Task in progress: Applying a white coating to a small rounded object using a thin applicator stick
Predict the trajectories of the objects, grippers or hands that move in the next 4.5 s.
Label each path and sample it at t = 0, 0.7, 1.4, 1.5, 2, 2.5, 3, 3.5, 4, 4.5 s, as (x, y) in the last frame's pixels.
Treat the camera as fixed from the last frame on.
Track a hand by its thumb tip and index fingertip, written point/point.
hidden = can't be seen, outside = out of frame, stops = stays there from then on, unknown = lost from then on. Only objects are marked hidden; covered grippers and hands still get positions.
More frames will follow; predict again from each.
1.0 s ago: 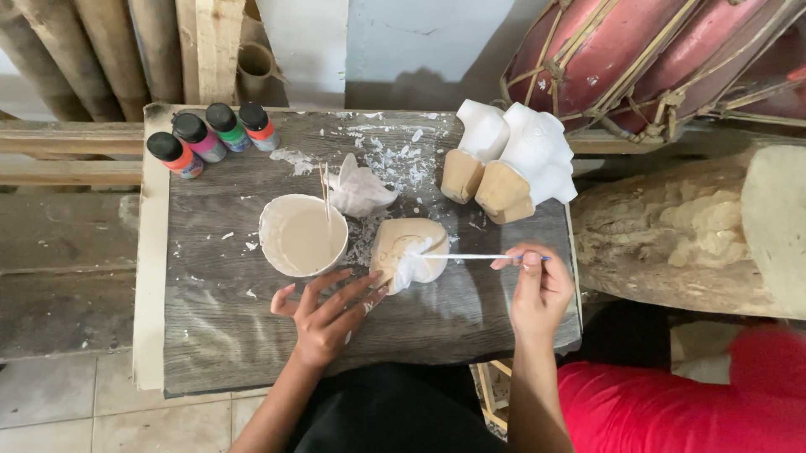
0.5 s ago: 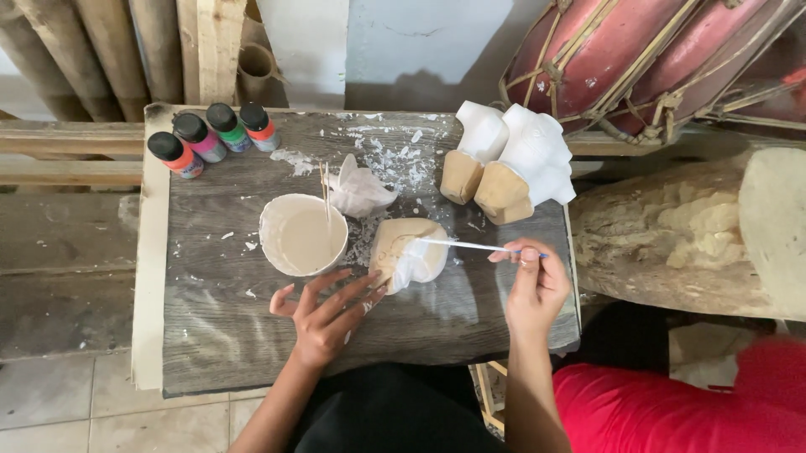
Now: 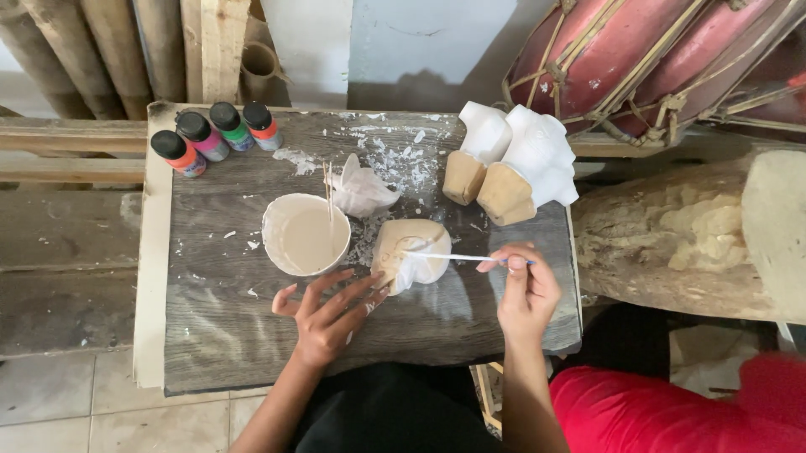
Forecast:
thin white applicator stick: (470, 258) (471, 261) (489, 262) (489, 261) (492, 265) (498, 266) (498, 266) (498, 262) (494, 246) (491, 259)
left hand: (371, 303)/(381, 301) (374, 300)/(378, 301) (375, 298)/(378, 300) (372, 294)/(378, 300) (362, 295)/(380, 297) (363, 293)/(373, 304) (361, 295)/(380, 294) (363, 291)/(370, 305) (354, 292)/(363, 307) (365, 297)/(373, 301)
right hand: (519, 253)/(494, 258) (522, 255)/(498, 259) (545, 255)/(523, 259) (545, 256)/(522, 261) (544, 262)/(522, 265) (550, 263)/(527, 266) (549, 259)/(525, 264) (548, 257)/(527, 260) (547, 248)/(528, 250) (543, 252)/(520, 258)

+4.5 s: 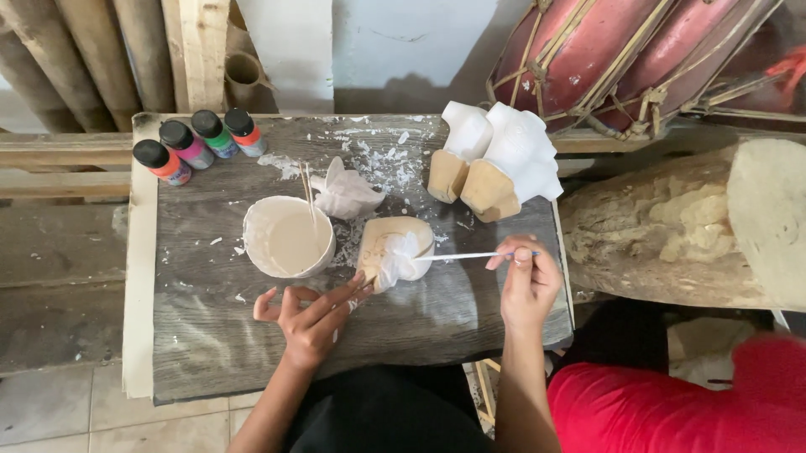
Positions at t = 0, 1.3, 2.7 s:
thin white applicator stick: (475, 255) (478, 230) (491, 238)
left hand: (348, 298)/(358, 302) (350, 298)/(362, 300) (361, 293)/(372, 289)
right hand: (526, 247)/(504, 254) (530, 231)/(508, 236) (543, 240)/(522, 242)

